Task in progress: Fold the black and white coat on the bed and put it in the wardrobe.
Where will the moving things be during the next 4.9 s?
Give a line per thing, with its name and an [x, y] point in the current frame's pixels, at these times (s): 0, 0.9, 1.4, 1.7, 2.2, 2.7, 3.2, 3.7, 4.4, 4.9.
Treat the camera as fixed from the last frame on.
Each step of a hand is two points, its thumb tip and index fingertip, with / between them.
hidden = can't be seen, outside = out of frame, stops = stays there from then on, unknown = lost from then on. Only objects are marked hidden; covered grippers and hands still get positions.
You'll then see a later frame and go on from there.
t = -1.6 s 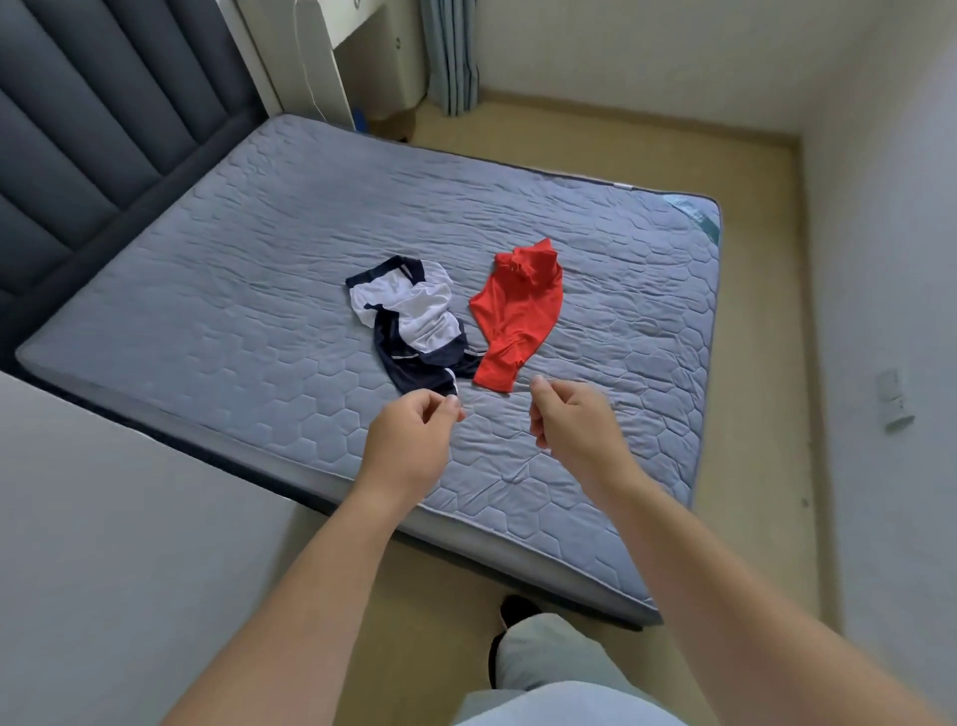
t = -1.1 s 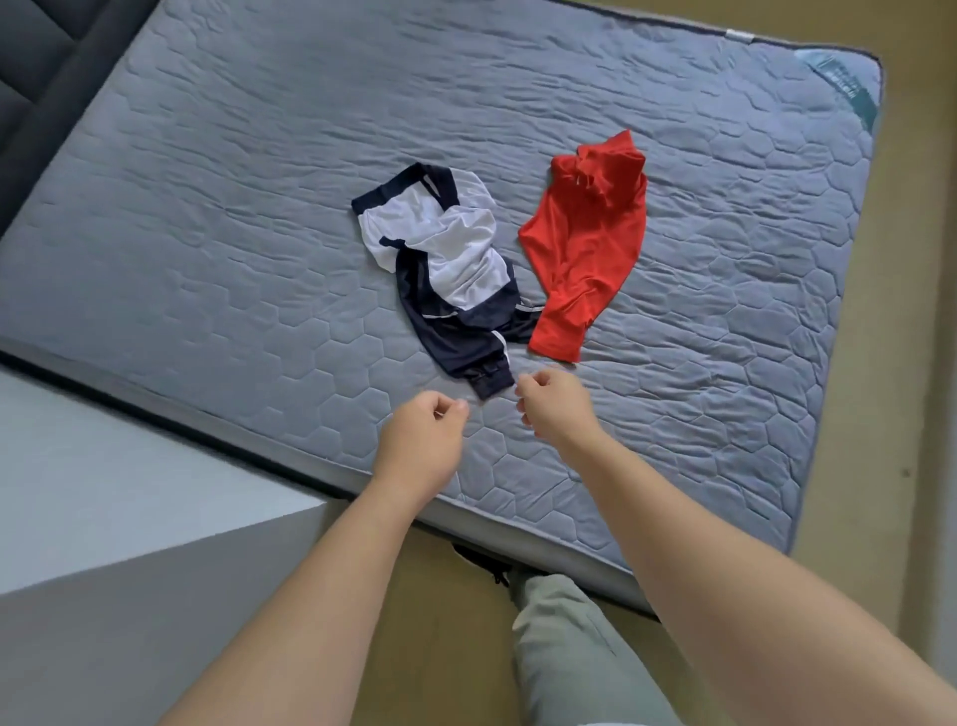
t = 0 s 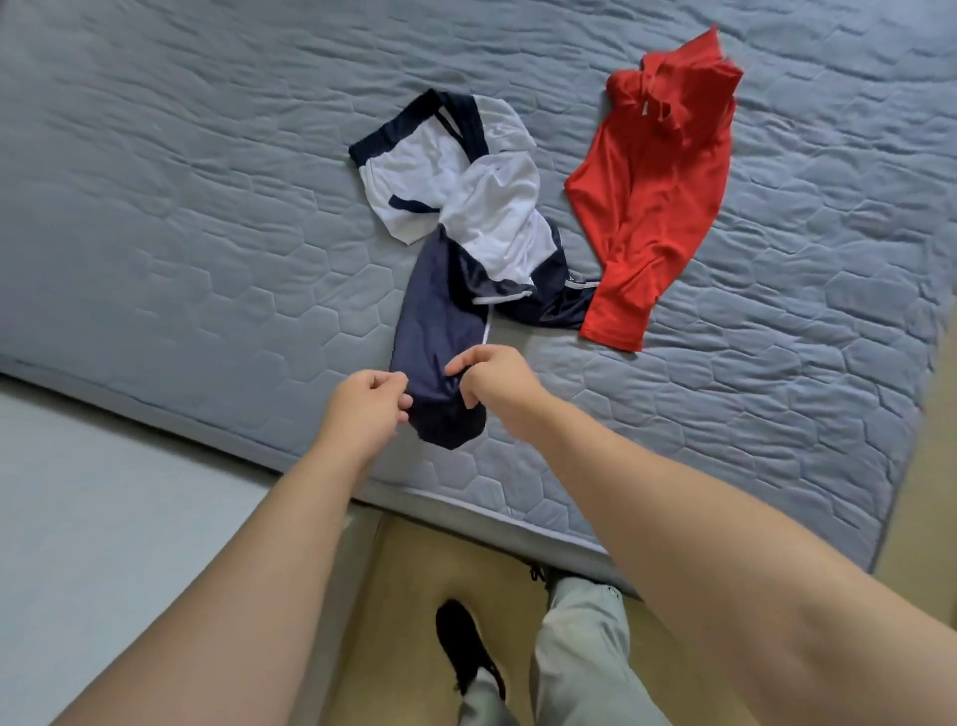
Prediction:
black and white zip jacket: [471, 254] [562, 553] outside outside outside outside hidden outside outside outside
left hand: [399, 375]/[409, 389] [738, 538]/[740, 465] unknown
right hand: [479, 401]/[450, 382] [687, 685]/[695, 607] outside unknown

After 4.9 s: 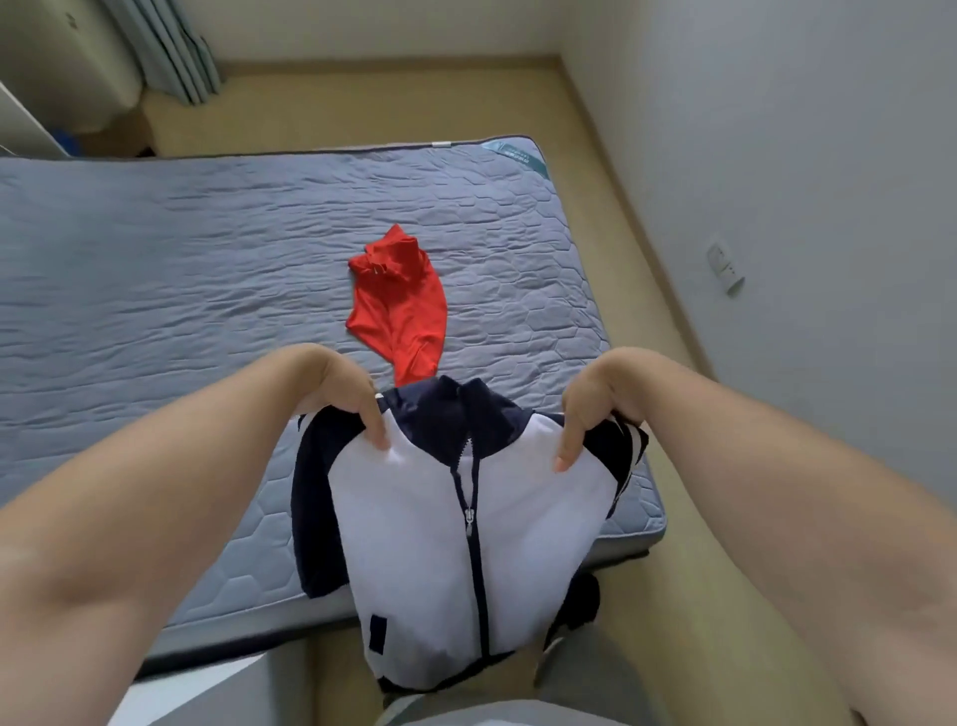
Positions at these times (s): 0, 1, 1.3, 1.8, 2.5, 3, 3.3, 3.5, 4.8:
black and white zip jacket: [467, 524] [461, 452] [481, 441] [519, 403] [466, 447] [457, 450] stops
left hand: [374, 454]/[371, 446] [517, 441]/[525, 429] [552, 440]/[548, 427] [573, 367]/[574, 394] [501, 475]/[487, 479] [431, 461]/[425, 479] [433, 481]/[421, 486] [417, 492]/[418, 491] [336, 537]/[318, 558]
right hand: [564, 477]/[579, 463] [565, 467]/[566, 469] [630, 412]/[631, 423] [600, 415]/[603, 415] [530, 455]/[531, 447] [523, 432]/[522, 430] [525, 433]/[522, 433] [525, 438]/[525, 431] [421, 500]/[419, 497]

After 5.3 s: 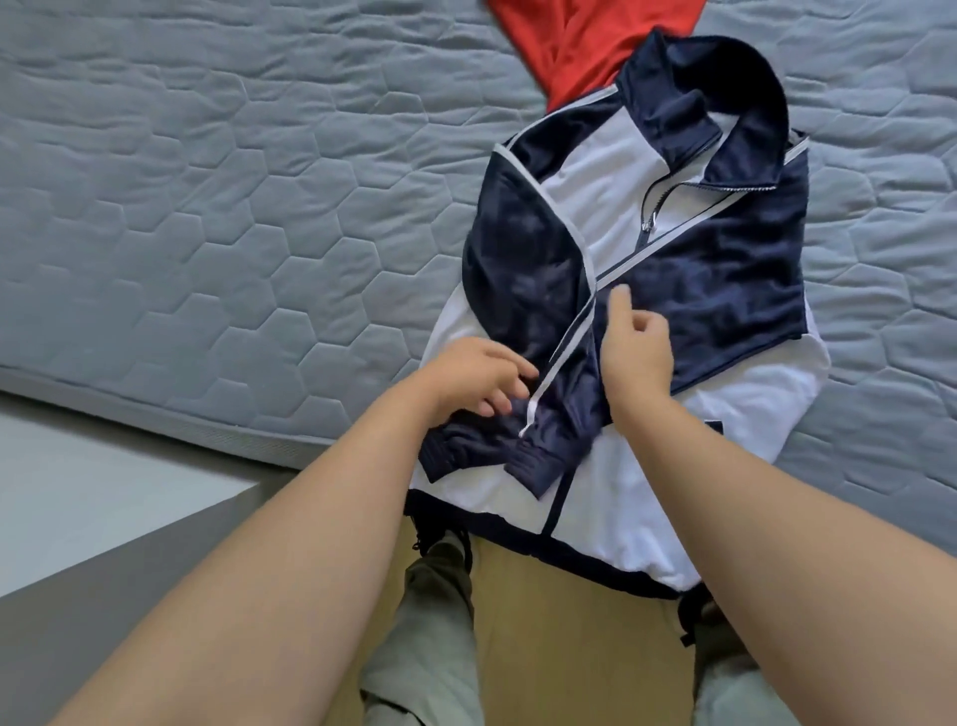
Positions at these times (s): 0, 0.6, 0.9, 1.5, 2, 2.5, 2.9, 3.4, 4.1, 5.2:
black and white zip jacket: [613, 299] [642, 315] [642, 318] [624, 311] [624, 313] [637, 310] [631, 310] [626, 319] [630, 324] [627, 317]
left hand: [507, 387]/[533, 379] [592, 317]/[586, 312] [582, 250]/[585, 272] [505, 212]/[515, 216] [580, 174]/[563, 136] [608, 227]/[620, 171] [550, 329]/[540, 314] [629, 427]/[598, 367] [653, 522]/[612, 525] [592, 208]/[570, 181]
right hand: [620, 286]/[616, 318] [580, 349]/[624, 342] [620, 399]/[620, 407] [666, 413]/[658, 411] [632, 424]/[648, 419] [665, 449]/[664, 425] [636, 445]/[683, 446] [687, 494]/[692, 467] [712, 483]/[690, 456] [766, 297]/[772, 283]

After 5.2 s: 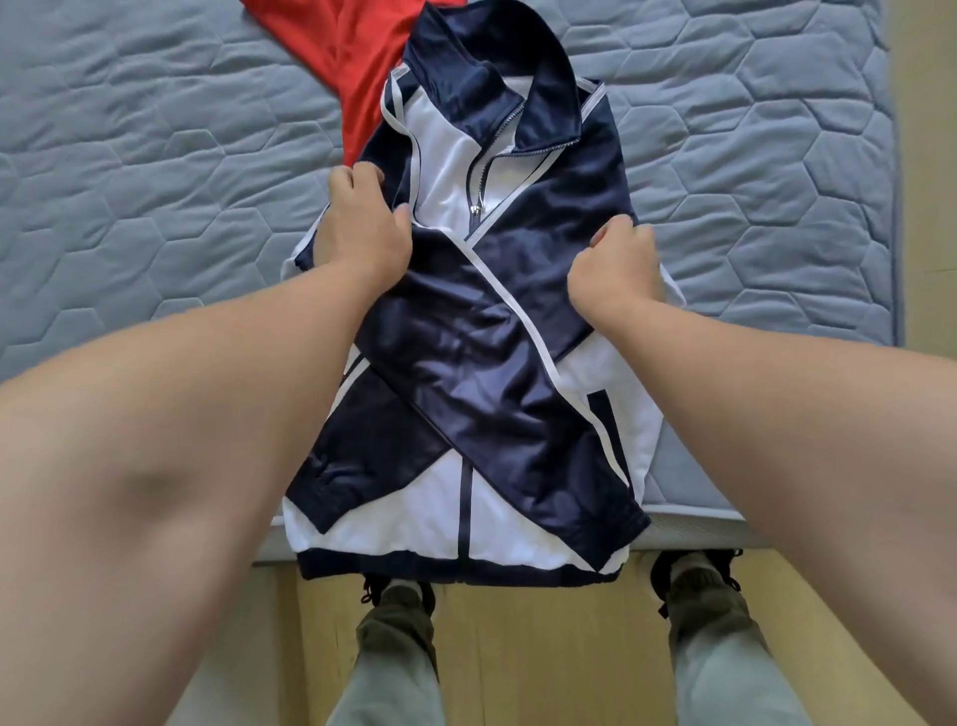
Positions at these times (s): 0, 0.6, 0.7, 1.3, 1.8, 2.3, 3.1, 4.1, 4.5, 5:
black and white zip jacket: [478, 307] [476, 318] [474, 318] [476, 320] [464, 320] [460, 438] [454, 452] [468, 431] [469, 409] [477, 409]
left hand: [404, 204]/[376, 182] [392, 138]/[405, 105] [377, 138]/[377, 102] [364, 103]/[350, 74] [356, 159]/[337, 159] [296, 477]/[325, 468] [342, 481]/[347, 470] [299, 331]/[295, 347] [296, 270]/[295, 265] [347, 341]/[316, 345]
right hand: [602, 252]/[609, 236] [543, 141]/[541, 139] [515, 130]/[495, 101] [571, 128]/[591, 94] [570, 149]/[595, 162] [550, 524]/[539, 511] [544, 490]/[517, 437] [629, 357]/[643, 365] [651, 299]/[660, 288] [628, 314]/[655, 329]

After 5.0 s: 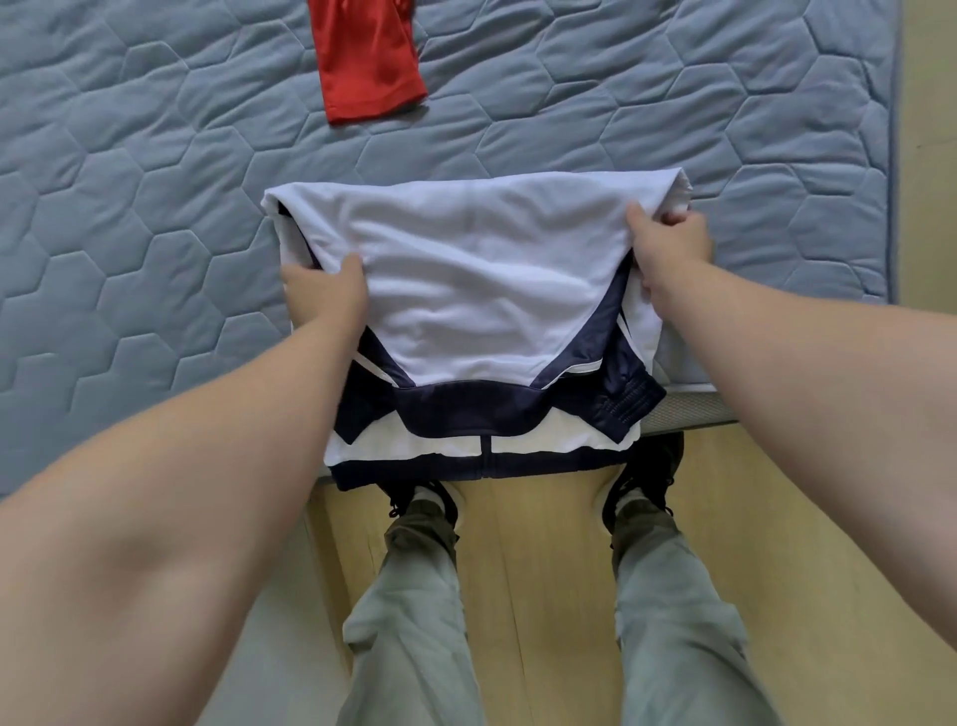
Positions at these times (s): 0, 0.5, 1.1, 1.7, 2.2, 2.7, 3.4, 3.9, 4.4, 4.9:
black and white zip jacket: [486, 314] [505, 320] [572, 346] [773, 279] [736, 254] [733, 280] [618, 289] [592, 281] [583, 284] [590, 286]
left hand: [349, 257]/[318, 267] [477, 259]/[455, 187] [648, 181]/[638, 178] [880, 131]/[847, 70] [708, 363]/[700, 261] [899, 137]/[805, 180] [543, 257]/[525, 264] [527, 238]/[505, 260] [511, 348]/[497, 337] [513, 380]/[568, 329]
right hand: [628, 200]/[655, 216] [633, 258]/[671, 272] [624, 387]/[623, 389] [880, 279]/[902, 289] [869, 276]/[873, 280] [794, 309]/[791, 216] [609, 419]/[595, 353] [639, 382]/[628, 334] [637, 346]/[633, 301] [726, 303]/[673, 252]

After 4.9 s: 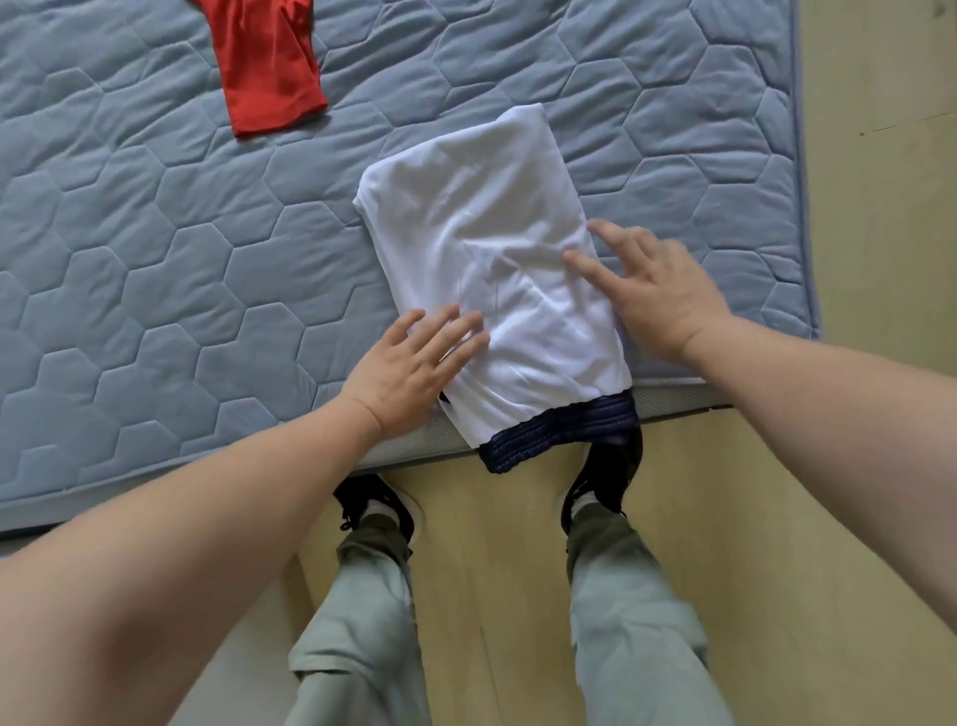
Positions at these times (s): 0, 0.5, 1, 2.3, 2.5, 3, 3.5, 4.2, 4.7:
black and white zip jacket: [493, 284] [498, 288] [473, 223] [497, 278] [583, 395] hidden hidden hidden hidden
left hand: [424, 382]/[474, 328] [452, 383]/[472, 314] [428, 254]/[424, 301] [435, 252]/[445, 274] [429, 310]/[459, 353] unknown
right hand: [630, 297]/[573, 247] [613, 317]/[562, 281] [544, 193]/[568, 260] [603, 256]/[588, 267] [826, 358]/[741, 356] unknown

